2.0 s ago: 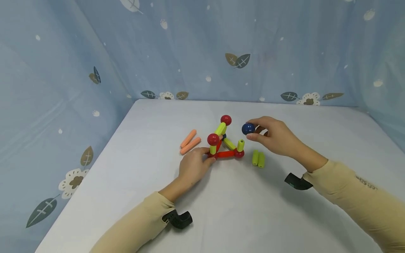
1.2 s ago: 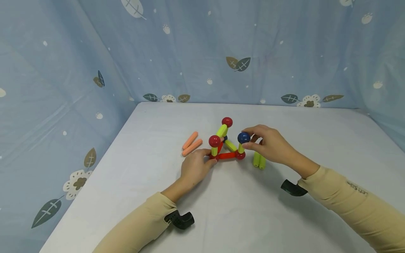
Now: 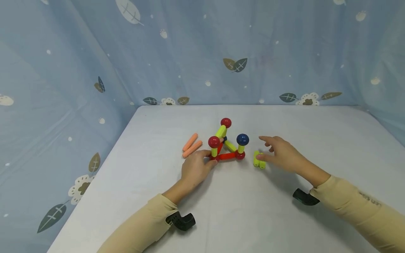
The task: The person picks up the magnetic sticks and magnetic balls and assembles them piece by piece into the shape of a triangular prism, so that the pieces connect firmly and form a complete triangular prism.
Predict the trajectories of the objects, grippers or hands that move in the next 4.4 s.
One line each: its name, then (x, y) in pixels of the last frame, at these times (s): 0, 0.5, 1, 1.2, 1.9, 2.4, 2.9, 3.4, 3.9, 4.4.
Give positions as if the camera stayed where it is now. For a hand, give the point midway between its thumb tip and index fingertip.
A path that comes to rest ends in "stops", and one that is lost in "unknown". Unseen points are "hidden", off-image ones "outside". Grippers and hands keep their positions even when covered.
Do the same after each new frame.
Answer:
lime green magnetic stick: (262, 164) (263, 158) (267, 156) (269, 158) (262, 132) (242, 132) (231, 139) stops
left hand: (214, 158) (214, 158) (214, 158) (214, 159) (213, 144) stops
right hand: (257, 148) (260, 159) (270, 162) (274, 163) (267, 137) (246, 137) (236, 143) stops

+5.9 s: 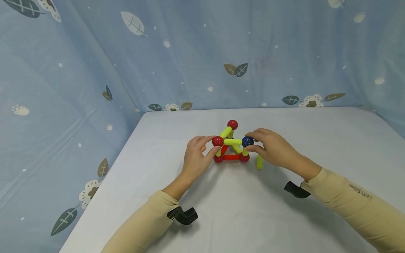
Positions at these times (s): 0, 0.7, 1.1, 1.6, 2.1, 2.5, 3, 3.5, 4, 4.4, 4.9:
orange magnetic stick: hidden hidden (195, 145) (194, 145) (188, 151) (196, 146) (221, 160) (229, 156) (230, 155) stops
left hand: (217, 143) (216, 140) (197, 145) (188, 150) (180, 157) (191, 157) (225, 169) (232, 165) (229, 160) (217, 141) (220, 142)
right hand: (246, 144) (246, 142) (252, 142) (249, 143) (248, 143) (248, 144) (248, 144) (248, 143) (249, 143) (247, 158) (244, 164)

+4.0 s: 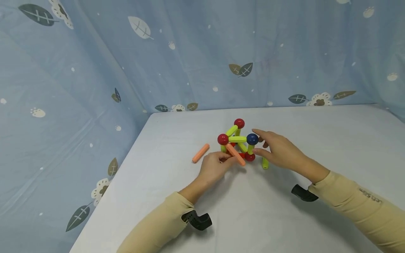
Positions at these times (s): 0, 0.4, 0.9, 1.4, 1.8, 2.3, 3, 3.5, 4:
blue magnetic ball: (252, 139) (252, 139) (252, 139) (252, 139) (252, 139) (252, 139) (252, 139) (252, 139) (244, 145)
orange magnetic stick: (235, 155) (236, 154) (236, 153) (237, 151) (237, 151) (237, 151) (237, 150) (236, 148) (233, 146)
left hand: (234, 159) (222, 141) (225, 142) (225, 141) (225, 141) (225, 141) (225, 140) (223, 139) (218, 132)
right hand: (253, 143) (252, 158) (249, 163) (250, 162) (250, 162) (250, 162) (250, 161) (249, 161) (248, 170)

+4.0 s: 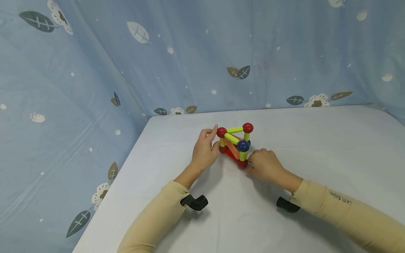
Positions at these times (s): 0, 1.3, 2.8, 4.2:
blue magnetic ball: (243, 146) (221, 142) stops
lime green magnetic stick: (232, 138) (226, 131) stops
lime green magnetic stick: (264, 165) (264, 165) (264, 162) (255, 149)
left hand: (217, 134) (221, 143) stops
right hand: (247, 172) (247, 140) (265, 169) (260, 156)

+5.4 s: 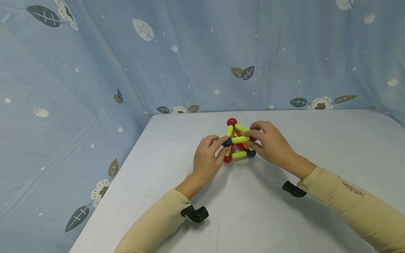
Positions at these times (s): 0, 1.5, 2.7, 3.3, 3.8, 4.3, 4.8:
left hand: (228, 143) (235, 141) stops
right hand: (245, 141) (251, 136) stops

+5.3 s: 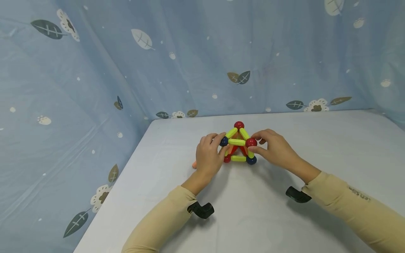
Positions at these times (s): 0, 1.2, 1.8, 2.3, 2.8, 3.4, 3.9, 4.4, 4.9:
orange magnetic stick: (195, 165) (204, 156) (212, 158) (229, 162) (233, 157) (236, 155) stops
left hand: (227, 140) (201, 160) (210, 165) (229, 164) (234, 160) (237, 157) (238, 156) (235, 157) (216, 148)
right hand: (250, 145) (252, 146) (252, 145) (251, 146) (250, 146) (251, 147) (252, 157) (251, 161) (249, 162)

